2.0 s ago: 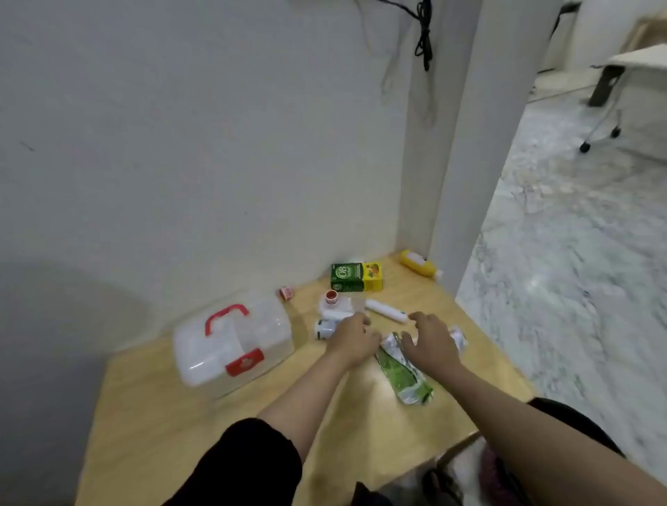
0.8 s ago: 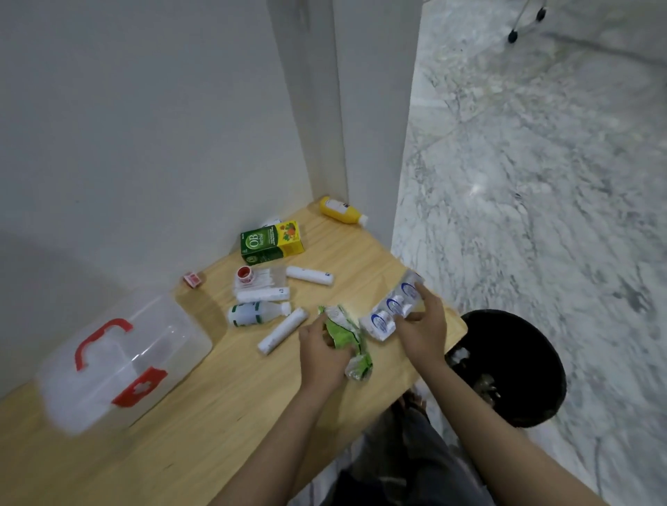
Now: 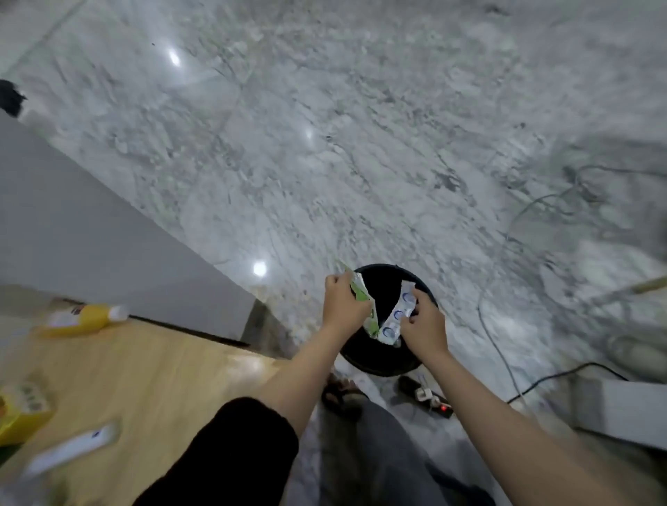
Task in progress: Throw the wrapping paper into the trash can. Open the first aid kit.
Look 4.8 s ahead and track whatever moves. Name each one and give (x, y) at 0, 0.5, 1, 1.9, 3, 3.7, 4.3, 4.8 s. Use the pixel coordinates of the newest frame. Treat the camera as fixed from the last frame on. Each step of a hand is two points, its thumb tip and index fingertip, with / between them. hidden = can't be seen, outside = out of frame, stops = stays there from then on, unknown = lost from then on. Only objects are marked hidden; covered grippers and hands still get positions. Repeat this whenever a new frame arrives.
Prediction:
white wrapper strip with blue logos: (399, 313) (384, 305) hidden hidden hidden hidden hidden hidden
left hand: (369, 301)/(351, 271) (370, 294)/(350, 282) (169, 373)/(139, 346) outside outside outside outside outside
right hand: (404, 313)/(411, 289) (398, 304)/(407, 285) (218, 348)/(222, 311) outside outside outside outside outside

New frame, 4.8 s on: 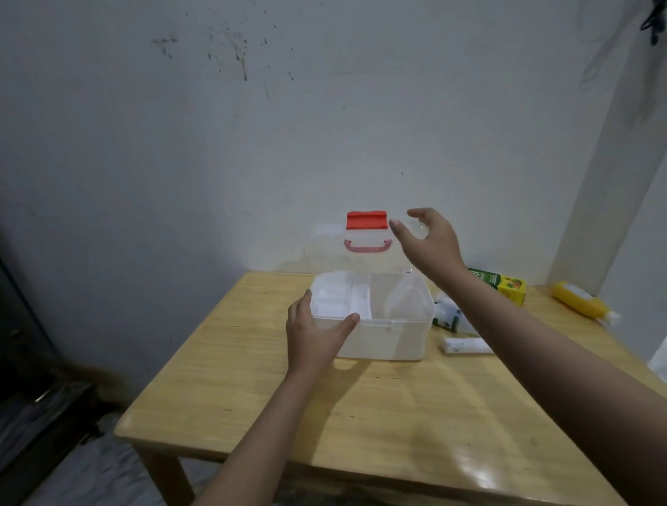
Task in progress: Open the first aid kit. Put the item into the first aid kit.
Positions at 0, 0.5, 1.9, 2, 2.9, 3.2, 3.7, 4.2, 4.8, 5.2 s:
green and yellow medicine box: (498, 286) (498, 286) (498, 286) (488, 286) (423, 261) (398, 282) (383, 296) stops
left hand: (355, 313)/(308, 288) (356, 313)/(312, 280) (357, 305)/(318, 275) (358, 304)/(319, 274) (361, 301)/(322, 269) (356, 295)/(326, 266) (359, 299)/(327, 268) (359, 299)/(325, 268) (356, 298)/(321, 268) (354, 301)/(323, 269)
right hand: (394, 219)/(406, 212) (388, 236)/(422, 199) (504, 294)/(508, 273) (499, 296)/(504, 275) (437, 259)/(432, 238) (412, 281)/(407, 259) (383, 305)/(388, 290) (387, 307)/(381, 295) (490, 260)/(492, 255) (598, 316)/(608, 301)

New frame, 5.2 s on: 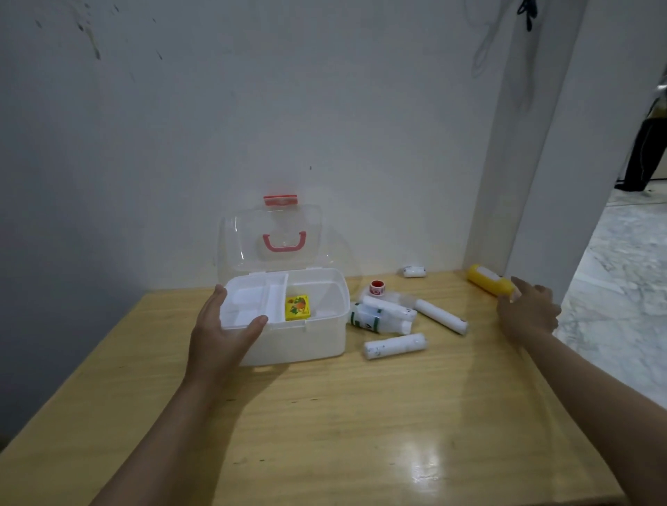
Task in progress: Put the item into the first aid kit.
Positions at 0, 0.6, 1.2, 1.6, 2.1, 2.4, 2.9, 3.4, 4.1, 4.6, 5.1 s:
yellow bottle with white cap: (492, 282) (482, 282) (312, 294) (270, 314) stops
clear flat plastic packet: (392, 297) (392, 297) (392, 297) (392, 297) (392, 297) (392, 297) (388, 291) (357, 264) (312, 294) (296, 286) (289, 290)
left hand: (262, 318)/(224, 285) (262, 318)/(226, 285) (265, 315)/(222, 285) (267, 314)/(222, 282) (263, 315)/(223, 284) (262, 317)/(225, 286) (262, 317)/(225, 286) (261, 315)/(223, 285) (244, 317)/(209, 292) (234, 319)/(197, 294) (235, 320)/(197, 293)
right hand: (505, 297)/(513, 281) (499, 288)/(495, 280) (346, 270)/(343, 255) (291, 302)/(293, 290) (398, 278)/(398, 272) (406, 302)/(407, 289) (405, 304)/(406, 288) (380, 264)/(378, 247) (335, 284)/(320, 286) (312, 289)/(306, 271) (304, 288)/(305, 281)

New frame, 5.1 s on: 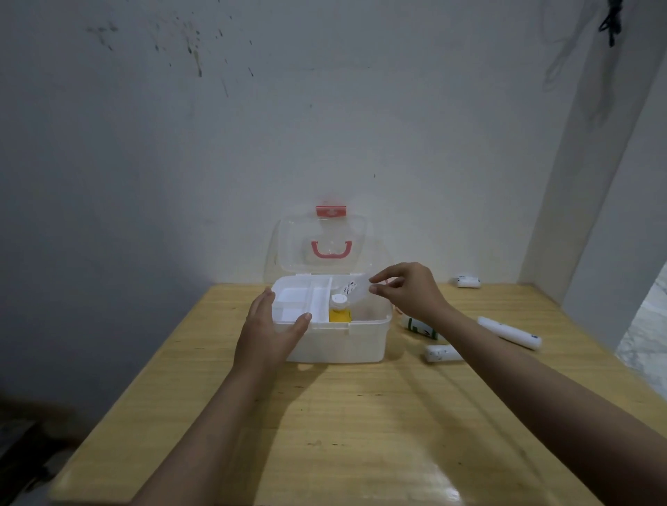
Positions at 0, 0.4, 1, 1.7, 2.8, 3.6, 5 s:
clear flat plastic packet: (357, 289) (351, 293) (352, 299) (353, 301) (361, 305) (361, 305) hidden
white bandage roll: (510, 333) (510, 333) (510, 333) (510, 333) (500, 330) (465, 311) (373, 285)
white bandage roll: (452, 316) (452, 316) (452, 316) (452, 316) (452, 316) (447, 314) (368, 292)
left hand: (308, 313)/(272, 286) (307, 312)/(271, 286) (309, 312)/(273, 286) (309, 311)/(288, 279) (311, 312)/(276, 278) (309, 311)/(277, 276) (308, 313)/(272, 276)
right hand: (370, 288)/(371, 282) (361, 294)/(369, 292) (344, 303)/(341, 291) (347, 298)/(344, 288) (499, 329)/(492, 318) (458, 321)/(457, 317) (380, 275)/(369, 278)

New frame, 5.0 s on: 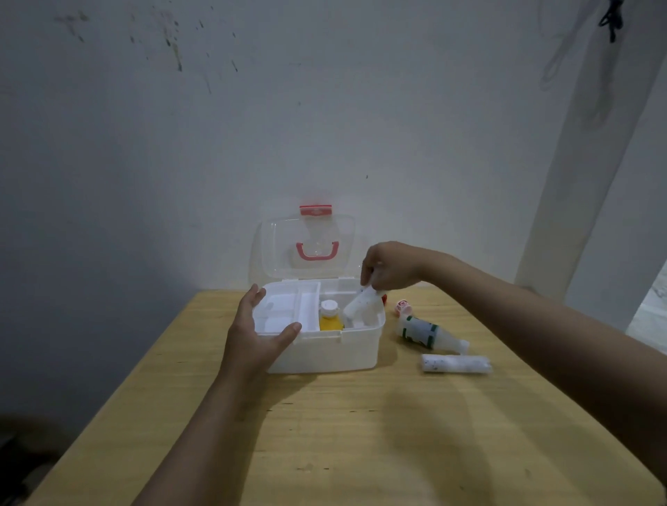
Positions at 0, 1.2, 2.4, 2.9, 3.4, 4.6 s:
white bandage roll: (366, 296) (346, 297) (321, 285) stops
white bandage roll: (361, 304) (357, 305) (328, 292) stops
white bottle with green label: (431, 336) (431, 336) (432, 330) (400, 272) (356, 307) (339, 296)
white and red tape roll cover: (403, 308) (403, 308) (403, 308) (403, 308) hidden (389, 290)
left hand: (298, 324)/(259, 284) (299, 323)/(260, 285) (295, 322)/(261, 291) (294, 323)/(259, 292) (286, 322)/(253, 292) (277, 312)/(240, 285)
right hand: (374, 282)/(362, 285) (359, 292)/(349, 276) (448, 340)/(441, 323) (417, 267)/(413, 256) (357, 303)/(356, 290) (385, 290)/(390, 291)

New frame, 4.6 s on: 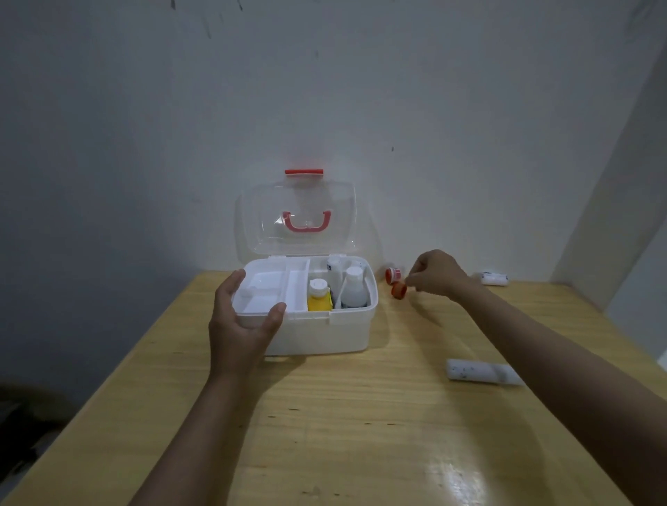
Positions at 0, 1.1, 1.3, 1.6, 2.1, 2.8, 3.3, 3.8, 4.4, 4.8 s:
white and red tape roll cover: (411, 281) (438, 300) (450, 308) (443, 301) (432, 300) (431, 298) (404, 298) (404, 298) (398, 299) (415, 279)
red tape spool: (399, 290) (425, 307) (430, 310) (426, 310) (419, 306) (409, 309) (398, 314) (397, 314) (393, 311) (392, 309)
right hand: (406, 281)/(411, 283) (423, 307)/(446, 313) (433, 313)/(449, 317) (426, 308)/(436, 283) (418, 309)/(424, 294) (417, 304)/(422, 288) (397, 306)/(395, 294) (392, 309)/(393, 288) (390, 314)/(392, 291) (411, 276)/(411, 275)

